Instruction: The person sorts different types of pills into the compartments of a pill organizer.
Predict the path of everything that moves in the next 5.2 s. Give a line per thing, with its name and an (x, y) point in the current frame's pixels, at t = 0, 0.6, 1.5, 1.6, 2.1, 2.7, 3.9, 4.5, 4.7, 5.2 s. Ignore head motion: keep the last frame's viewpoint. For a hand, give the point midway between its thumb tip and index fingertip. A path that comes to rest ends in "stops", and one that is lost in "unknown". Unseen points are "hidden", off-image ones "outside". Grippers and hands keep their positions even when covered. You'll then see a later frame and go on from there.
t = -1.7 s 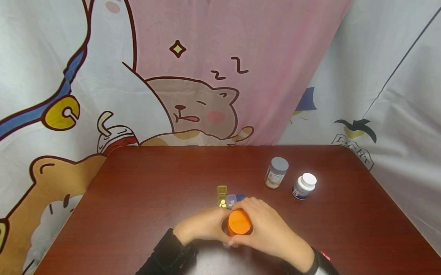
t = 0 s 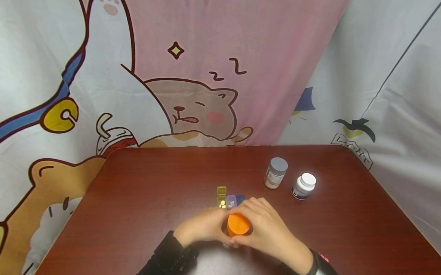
orange pill bottle with cap: (238, 227) (239, 224) (247, 176) (246, 173) stops
left hand: (239, 237) (242, 232) (240, 226) (239, 226) (237, 228) (219, 211) (217, 201) stops
right hand: (228, 230) (231, 227) (242, 170) (241, 167) (241, 164) (241, 165) (222, 191) (222, 192) (222, 192) (218, 195)

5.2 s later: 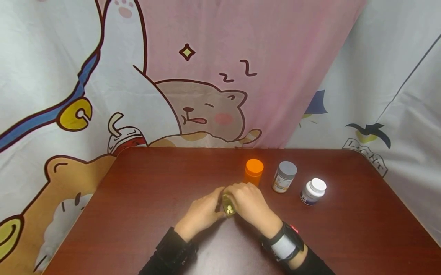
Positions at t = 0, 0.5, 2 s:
right hand: (225, 197) (227, 202) (231, 226)

